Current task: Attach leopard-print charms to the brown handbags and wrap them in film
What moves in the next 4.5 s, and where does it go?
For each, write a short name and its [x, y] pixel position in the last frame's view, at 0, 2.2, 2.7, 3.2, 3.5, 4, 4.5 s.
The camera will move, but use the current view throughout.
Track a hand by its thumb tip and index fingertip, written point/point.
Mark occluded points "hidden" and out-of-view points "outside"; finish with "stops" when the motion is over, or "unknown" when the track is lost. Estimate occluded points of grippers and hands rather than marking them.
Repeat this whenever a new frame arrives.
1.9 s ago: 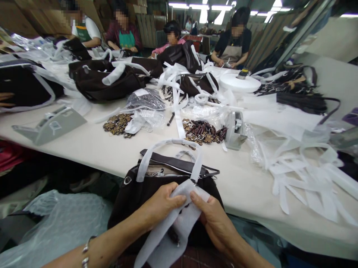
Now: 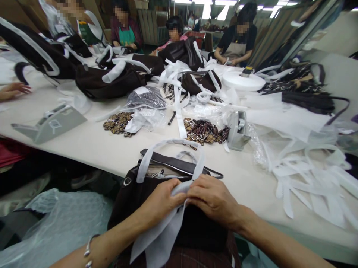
white protective film sheet: [165, 227] [177, 208] [169, 221] [169, 223] [169, 222] [167, 225] [160, 228]

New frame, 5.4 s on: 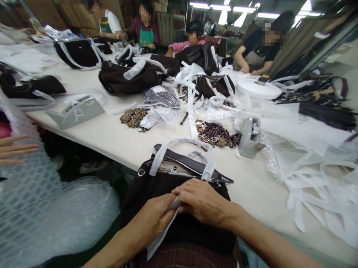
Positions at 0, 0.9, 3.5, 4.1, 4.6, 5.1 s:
white protective film sheet: [167, 223] [176, 208] [184, 211] [183, 201] [180, 211] [170, 226]
left hand: [175, 211]/[182, 208] [178, 209]/[181, 203] [192, 208]/[189, 210] [187, 204]/[186, 213] stops
right hand: [180, 207]/[179, 203] [188, 206]/[179, 183] [248, 155]/[250, 161] [189, 198]/[196, 199] [191, 201]/[202, 206] [189, 205]/[175, 194]

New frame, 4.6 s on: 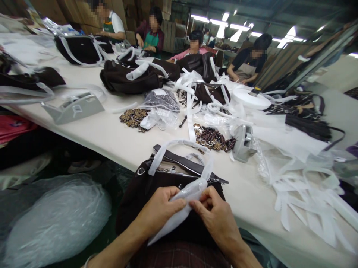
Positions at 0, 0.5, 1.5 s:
dark brown handbag with wrapped handles: [175, 201] [175, 201] [174, 182]
white protective film sheet: [179, 210] [170, 223] [174, 193]
left hand: [187, 202]/[185, 205] [188, 200]/[187, 205] [144, 181]/[141, 169]
right hand: [190, 199]/[201, 204] [189, 202]/[177, 192] [226, 186]/[226, 180]

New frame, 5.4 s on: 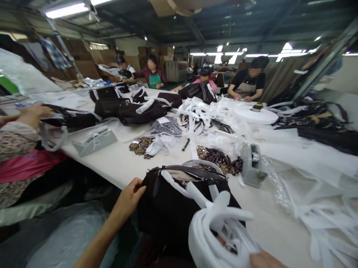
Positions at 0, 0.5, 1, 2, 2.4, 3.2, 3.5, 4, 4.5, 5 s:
dark brown handbag with wrapped handles: [182, 208] [192, 224] [188, 231] [198, 233] [193, 233] [197, 222] [191, 223] [197, 205] [189, 206] [189, 206]
coiled white-wrapped shoulder strap: hidden [191, 175] [180, 174] hidden hidden hidden hidden hidden hidden hidden
left hand: [146, 185]/[144, 186] [180, 200]/[179, 189] [179, 210]/[176, 200] [183, 209]/[179, 206] [190, 203]/[192, 202] [168, 213]/[185, 218] [171, 178]/[171, 184] [183, 171]/[185, 161] [198, 205]/[205, 205] [209, 194]/[210, 182]

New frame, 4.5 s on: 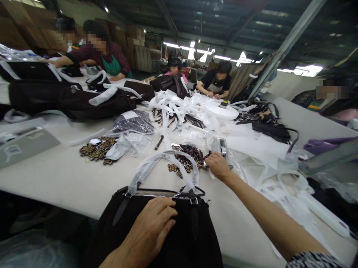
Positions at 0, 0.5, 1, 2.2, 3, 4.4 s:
dark brown handbag with wrapped handles: [159, 231] [159, 231] [159, 231] [159, 231] [159, 231] [167, 256]
leopard-print charm with ring: hidden [203, 202] [173, 223] [168, 228] [170, 241] [218, 232]
left hand: [170, 218]/[178, 216] [182, 206]/[183, 189] [184, 223]/[183, 219] [168, 219]/[172, 207] [162, 232]/[172, 232] [191, 199]/[190, 201]
right hand: [208, 161]/[207, 164] [201, 172]/[198, 173] [188, 211]/[185, 203] [174, 225]/[178, 232] [177, 222]/[179, 231] [209, 206]/[211, 214]

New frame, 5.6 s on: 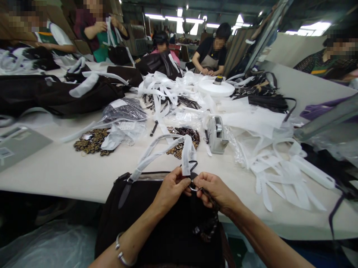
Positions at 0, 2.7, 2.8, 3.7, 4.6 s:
dark brown handbag with wrapped handles: [162, 222] [156, 206] stops
leopard-print charm with ring: [206, 197] [187, 205] [186, 206] [186, 207] [185, 211]
white protective film sheet: hidden hidden [269, 122] [241, 145] [241, 145]
left hand: [193, 179]/[189, 179] [193, 203]/[190, 207] [192, 202]/[190, 207] [193, 202]/[191, 207] [193, 223]/[186, 182]

